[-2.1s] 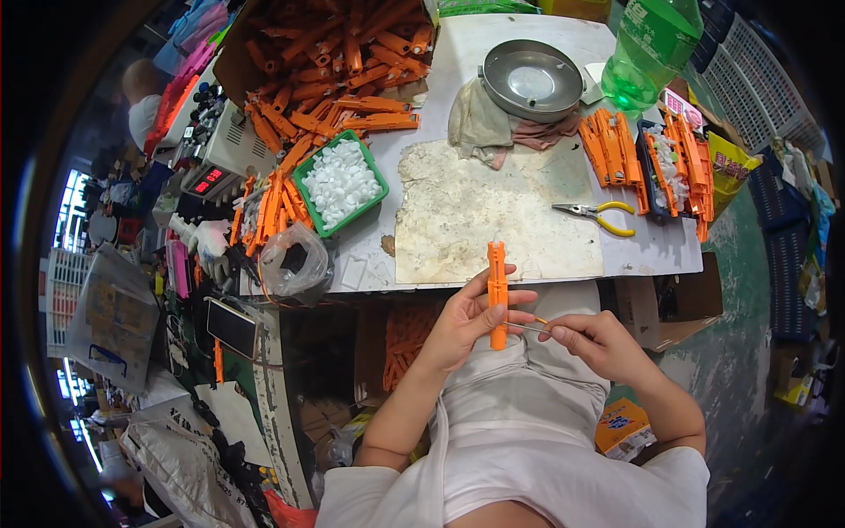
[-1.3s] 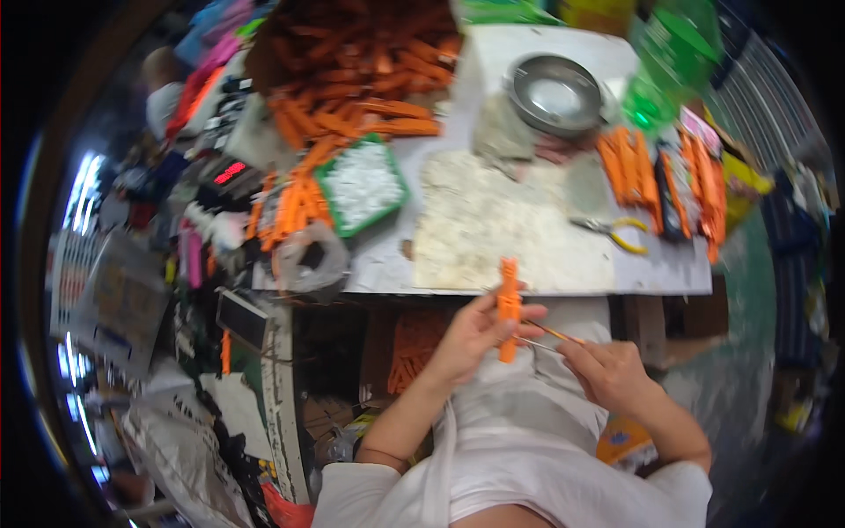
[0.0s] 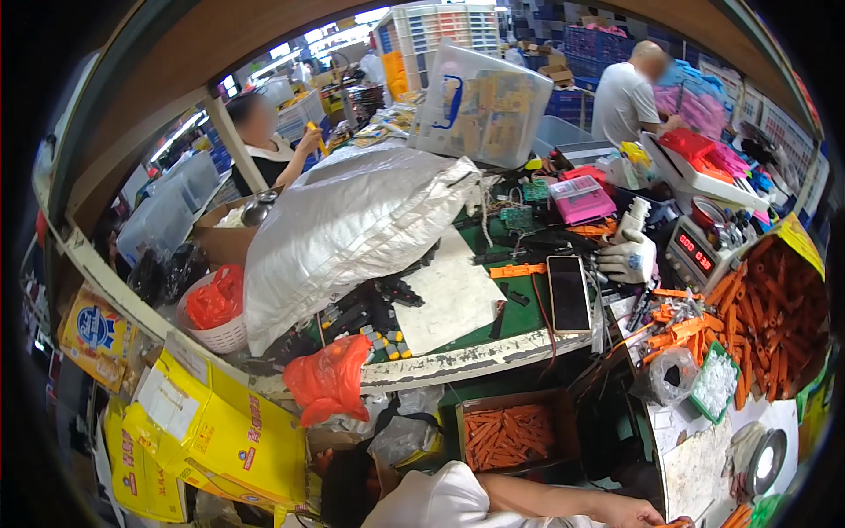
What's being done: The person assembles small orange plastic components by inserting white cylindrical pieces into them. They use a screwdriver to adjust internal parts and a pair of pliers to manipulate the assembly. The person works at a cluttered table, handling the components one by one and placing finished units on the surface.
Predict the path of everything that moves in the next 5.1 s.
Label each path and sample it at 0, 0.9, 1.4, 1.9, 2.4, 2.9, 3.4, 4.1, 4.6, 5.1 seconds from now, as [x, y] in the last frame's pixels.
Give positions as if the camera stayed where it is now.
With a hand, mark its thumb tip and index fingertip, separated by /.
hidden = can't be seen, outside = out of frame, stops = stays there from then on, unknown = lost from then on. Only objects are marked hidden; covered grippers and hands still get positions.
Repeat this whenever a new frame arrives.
orange plastic assembly with motor: [676, 523] [681, 521] [684, 495] [678, 451] [682, 481] [682, 479] [682, 480] [678, 486] [680, 494] [674, 496]
small blue-handled screwdriver: hidden hidden hidden hidden [698, 491] [702, 499] [693, 506] [683, 513] [685, 521] [680, 524]
left hand: outside outside/[686, 515] [674, 511]/[695, 474] [678, 449]/[685, 431] [682, 482]/[693, 460] [673, 489]/[690, 470] [672, 486]/[691, 471] [668, 492]/[687, 478] [673, 501]/[687, 488] [663, 497]/[685, 489]
right hand: outside/[687, 521] outside/[691, 519] [682, 516]/[673, 504] [655, 519]/[661, 503] [686, 517]/[697, 502] [691, 525]/[706, 510] outside/[697, 514] outside/[682, 519] outside outside

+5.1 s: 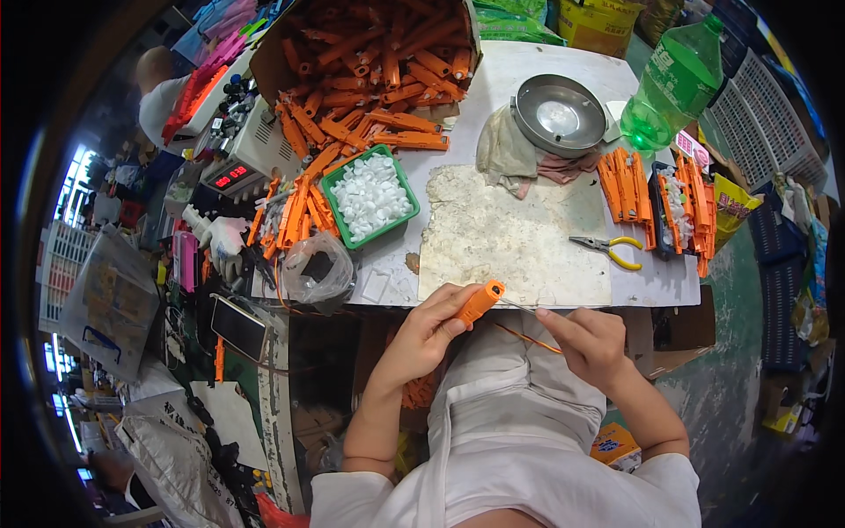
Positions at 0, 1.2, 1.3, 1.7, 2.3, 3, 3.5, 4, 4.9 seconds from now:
orange plastic assembly with motor: [479, 304] [483, 312] [483, 313] [470, 298] [484, 305] [475, 301] [468, 274] [510, 258] [507, 264]
small blue-handled screwdriver: [527, 308] [525, 317] [524, 318] [516, 332] [525, 336] [522, 338] [547, 268] [565, 204] [565, 204]
left hand: [469, 323]/[479, 284] [491, 322]/[486, 281] [491, 322]/[486, 282] [479, 304]/[475, 274] [490, 311]/[486, 279] [484, 308]/[481, 277] [473, 274]/[472, 250] [487, 290]/[435, 248] unknown
right hand: [551, 330]/[541, 309] [545, 324]/[531, 314] [543, 333]/[529, 314] [541, 347]/[529, 327] [544, 347]/[530, 331] [539, 349]/[530, 340] [571, 300]/[560, 276] [530, 277]/[527, 250] [538, 252]/[541, 232]

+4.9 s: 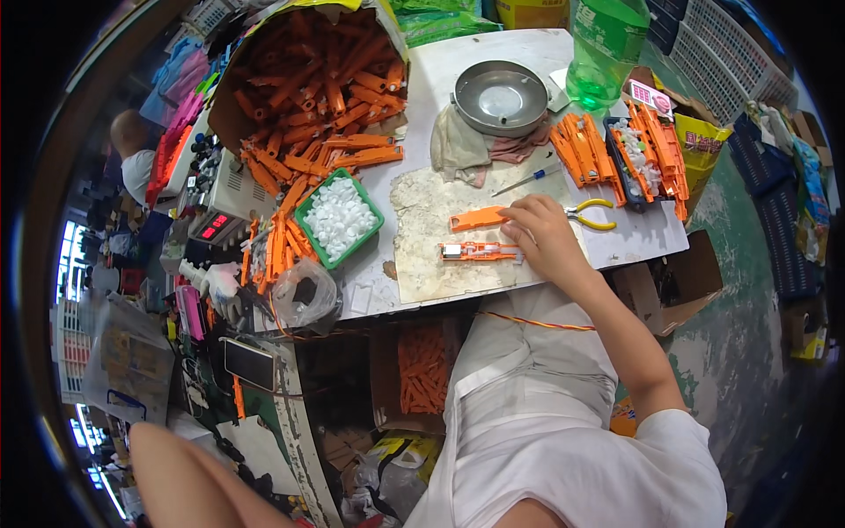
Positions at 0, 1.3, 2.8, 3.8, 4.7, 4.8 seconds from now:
right hand: [508, 232]/[507, 213] [532, 237]/[534, 225] [500, 276]/[494, 248] [485, 278]/[483, 252] [681, 241]/[678, 241] [692, 246]/[689, 246]

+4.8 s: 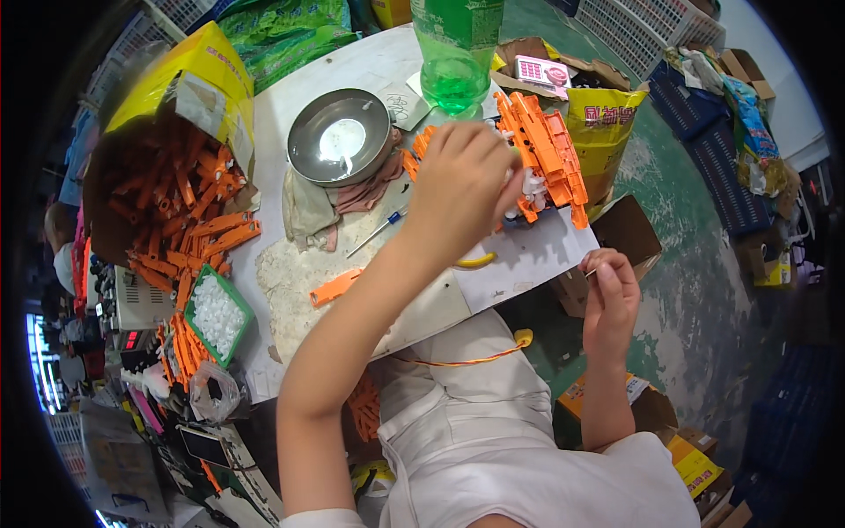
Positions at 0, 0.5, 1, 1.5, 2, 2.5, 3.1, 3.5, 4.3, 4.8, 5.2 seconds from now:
orange plastic assembly with motor: [334, 342] [334, 342] [334, 342] [334, 342] [334, 342] [334, 342] [334, 342] [334, 342] [338, 339] [352, 334] [354, 332]
thin metal pin: [590, 273] [541, 290] [488, 307] [436, 322] [341, 376] [353, 371] hidden hidden hidden hidden hidden
left hand: [511, 182]/[506, 170] [605, 407]/[607, 386] [222, 376]/[205, 360] [233, 343]/[229, 335] [344, 388]/[345, 378] [351, 385]/[355, 378] [352, 386]/[357, 380] [349, 386]/[359, 384] [357, 364]/[341, 349] [373, 359]/[357, 339] [365, 369]/[324, 349]
right hand: [595, 267]/[591, 268] [566, 276]/[562, 273] [506, 294]/[507, 294] [440, 320]/[446, 316] [347, 370]/[346, 362] [354, 369]/[356, 362] [354, 370]/[355, 362] [359, 378]/[355, 365] [350, 331]/[348, 323] [357, 328]/[354, 318] [360, 288]/[349, 267]

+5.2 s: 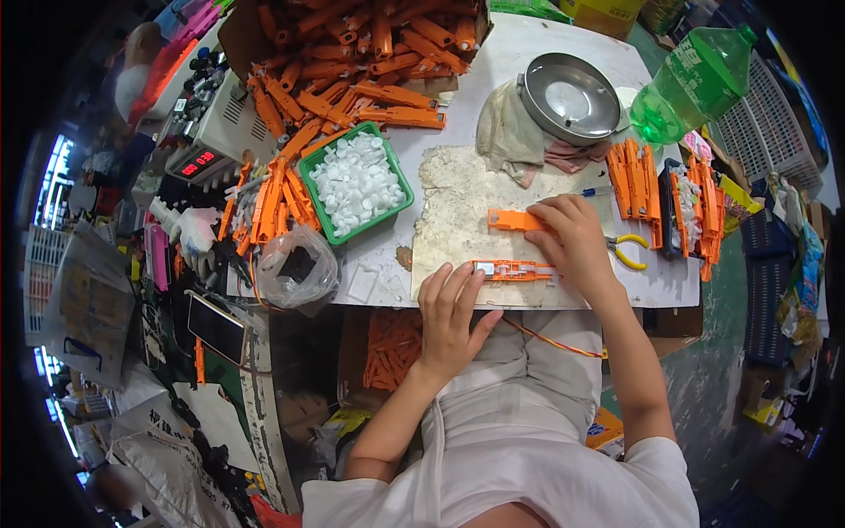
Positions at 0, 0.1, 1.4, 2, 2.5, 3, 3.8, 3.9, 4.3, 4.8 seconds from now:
orange plastic assembly with motor: [515, 271] [515, 271] [521, 273] [527, 247] [518, 309] [524, 347] [563, 357] [564, 358] [553, 335] [544, 340]
orange plastic cover half: [526, 222] [536, 229] [522, 269] hidden hidden hidden hidden hidden hidden hidden
left hand: [498, 312]/[478, 273] [488, 309]/[463, 270] [492, 280]/[494, 263] [505, 260]/[496, 247] [511, 337]/[496, 306] [518, 364]/[513, 340] [554, 387]/[557, 375] [556, 388]/[557, 378] [545, 373]/[542, 354] [545, 371]/[547, 357]
right hand: [536, 234]/[538, 210] [541, 254]/[542, 225] [549, 279]/[566, 259] [557, 260]/[566, 241] [553, 275]/[542, 276] [564, 328]/[536, 332] [591, 340]/[570, 328] [593, 342]/[570, 330] [556, 354]/[549, 302] [578, 358]/[585, 295]

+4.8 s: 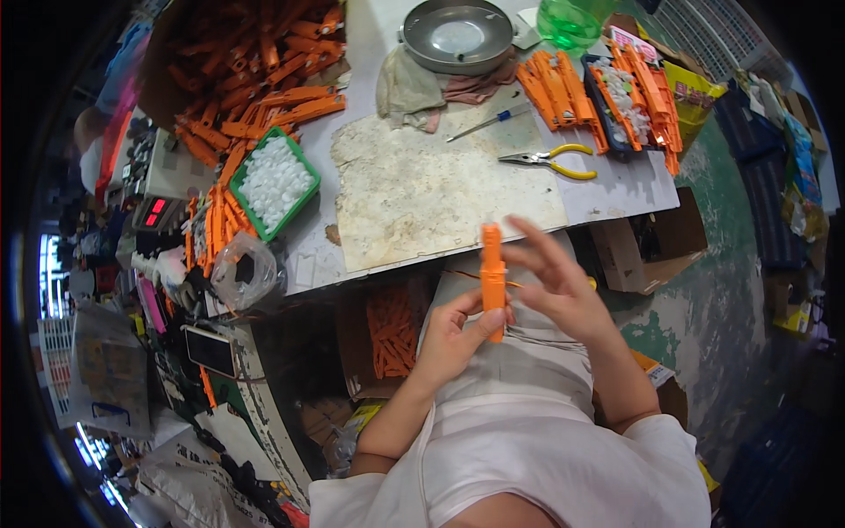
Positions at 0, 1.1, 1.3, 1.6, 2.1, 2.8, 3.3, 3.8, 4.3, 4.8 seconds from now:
orange plastic assembly with motor: [492, 281] [463, 221] [449, 206] [454, 158] [486, 92] [493, 90] [494, 84] hidden hidden hidden
twisted orange wire with yellow plug: [518, 285] [527, 280] [506, 260] [504, 219] [537, 240] [542, 229] [543, 228] [439, 323] [486, 303] [497, 303]
orange plastic assembly with motor: [294, 98] [294, 98] [294, 98] [294, 98] [294, 98] [294, 98] [294, 98] [294, 98] [287, 101] [328, 93]
left hand: [500, 315]/[505, 299] [486, 242]/[488, 222] [475, 225]/[475, 209] [453, 188]/[439, 165] [425, 179]/[415, 160] [438, 174]/[444, 165] [440, 168]/[447, 159] [431, 176]/[425, 160] [340, 98]/[339, 95] [339, 125]/[346, 111]
right hand: [527, 291]/[523, 220] [487, 292]/[515, 253] [474, 264]/[499, 240] [473, 205]/[496, 197] [490, 132]/[515, 142] [494, 131]/[519, 140] [499, 119]/[516, 120] [417, 344]/[424, 311] [497, 289]/[510, 281] [493, 262]/[507, 257]

